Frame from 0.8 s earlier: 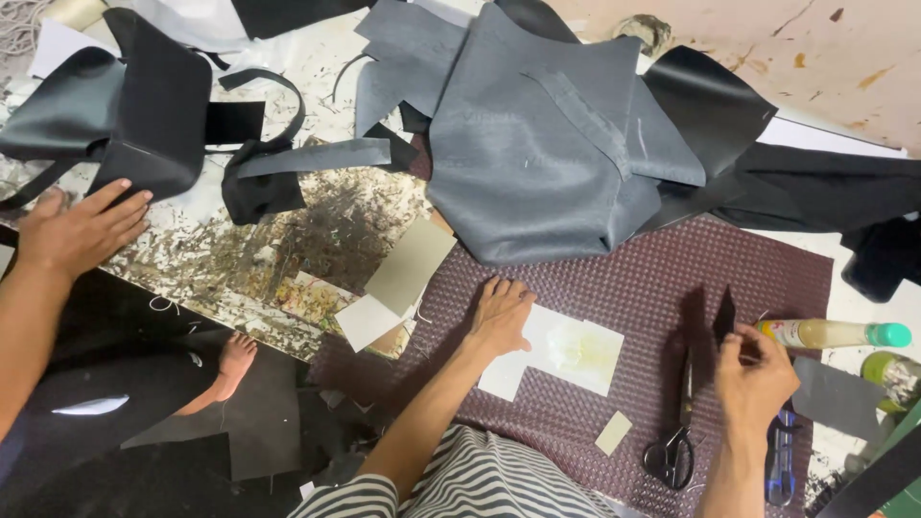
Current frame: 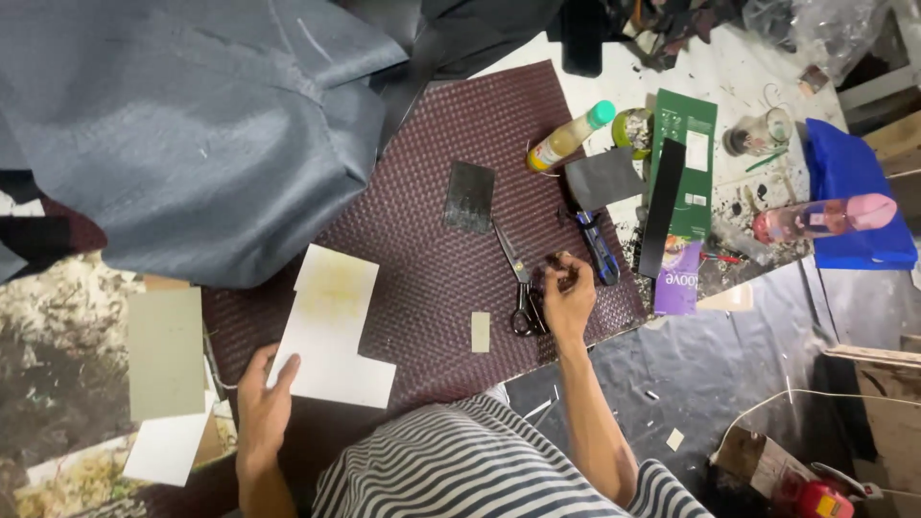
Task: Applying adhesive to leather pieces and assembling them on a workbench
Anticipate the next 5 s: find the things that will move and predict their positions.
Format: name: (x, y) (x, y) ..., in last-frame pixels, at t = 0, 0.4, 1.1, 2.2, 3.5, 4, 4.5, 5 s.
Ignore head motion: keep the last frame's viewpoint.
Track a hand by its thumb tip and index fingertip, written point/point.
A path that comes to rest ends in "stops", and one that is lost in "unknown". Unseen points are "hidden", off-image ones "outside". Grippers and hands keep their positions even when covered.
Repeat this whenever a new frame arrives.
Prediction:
white L-shaped paper template: (331, 328) (364, 307) (371, 306) (370, 302) (362, 291) stops
small beige spreader card: (481, 332) (479, 332) (464, 314) (464, 333) stops
grey leather scrap cover: (603, 178) (603, 178) (603, 178) (603, 178) (451, 303) (545, 245) (550, 272) (528, 248)
small tub of amber glue: hidden hidden hidden hidden (432, 329) (438, 356) (342, 363) (371, 338)
left hand: (294, 356)/(284, 346) (329, 319)/(319, 310) (331, 320)/(317, 312) (326, 315)/(303, 301) (467, 326)/(418, 293) (455, 371)/(412, 344) (380, 363)/(317, 353) (402, 345)/(350, 329)
right hand: (550, 269)/(563, 260) (476, 333)/(496, 325) (470, 323)/(476, 311) (567, 218)/(601, 193) (467, 339)/(455, 329) (592, 226)/(579, 230) (555, 265)/(578, 234) (535, 265)/(534, 251)

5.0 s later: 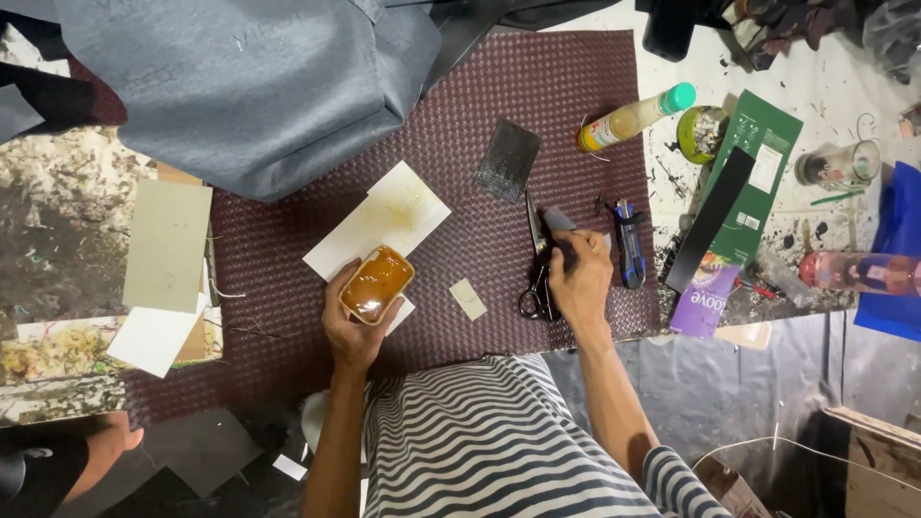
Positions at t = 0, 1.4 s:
small beige spreader card: (468, 299) (481, 264)
grey leather scrap cover: (560, 233) (614, 233)
right hand: (561, 252)/(565, 238) (480, 274)/(482, 258)

